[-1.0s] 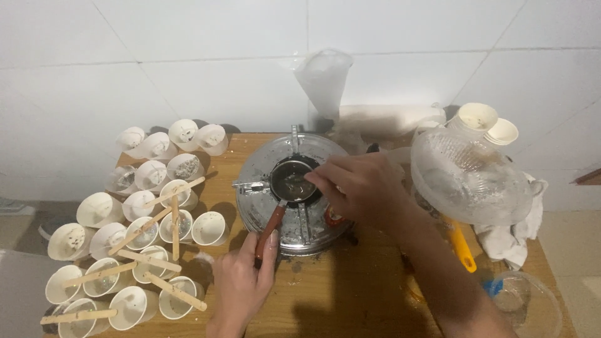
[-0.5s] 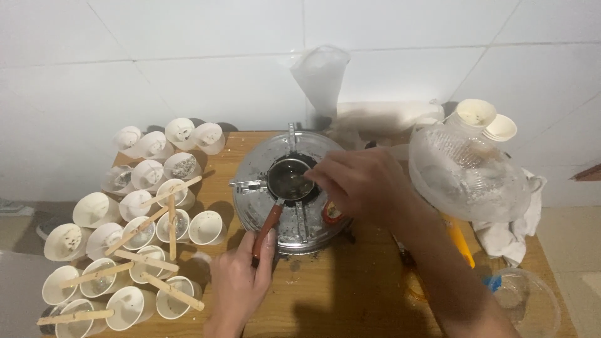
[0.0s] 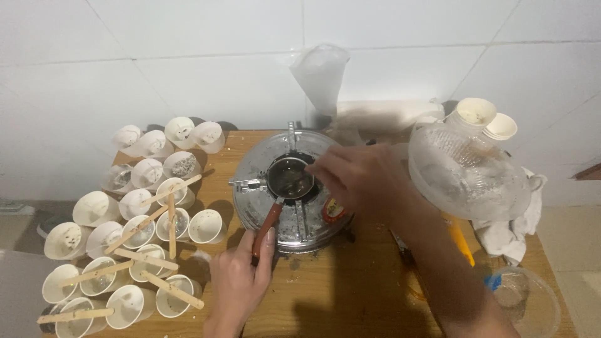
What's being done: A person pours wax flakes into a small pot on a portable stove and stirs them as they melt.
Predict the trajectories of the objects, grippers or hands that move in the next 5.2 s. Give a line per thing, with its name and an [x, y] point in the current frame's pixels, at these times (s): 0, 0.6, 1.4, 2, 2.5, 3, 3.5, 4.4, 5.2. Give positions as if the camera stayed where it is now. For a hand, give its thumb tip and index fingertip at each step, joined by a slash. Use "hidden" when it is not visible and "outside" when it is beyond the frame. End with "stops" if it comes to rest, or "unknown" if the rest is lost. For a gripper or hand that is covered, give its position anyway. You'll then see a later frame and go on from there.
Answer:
small metal stirring spoon: [302, 173] [311, 163] [313, 172] [313, 162] [312, 163] [305, 168] [307, 176] [311, 173] [305, 174]
right hand: [309, 168]/[327, 175] [322, 156]/[330, 159] [320, 157]/[321, 161] [319, 145]/[327, 157] [314, 153]/[329, 166] [314, 158]/[338, 174] [315, 161]/[340, 183] [317, 161]/[345, 183] [311, 166]/[340, 182]

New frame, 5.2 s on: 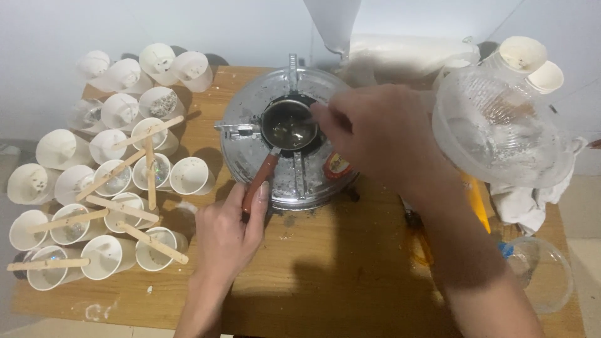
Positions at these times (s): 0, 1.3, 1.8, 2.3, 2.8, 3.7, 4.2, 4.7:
small metal pot with wooden handle: [288, 129] [286, 110] [292, 124] [291, 129] [291, 127] [290, 128] [277, 110] [273, 112]
small metal stirring spoon: [308, 120] [322, 100] [322, 112] [318, 116] [318, 114] [317, 116] [305, 97] [309, 112]
left hand: [262, 192]/[253, 202] [245, 175]/[248, 197] [245, 179]/[253, 195] [252, 177]/[249, 196] [250, 175]/[254, 191] [246, 177]/[244, 197] [217, 167]/[220, 200] [212, 174]/[219, 212]
right hand: [315, 110]/[350, 132] [331, 79]/[362, 114] [325, 91]/[363, 116] [323, 101]/[358, 124] [325, 98]/[357, 124] [320, 104]/[357, 129] [318, 83]/[349, 105] [327, 113]/[331, 90]

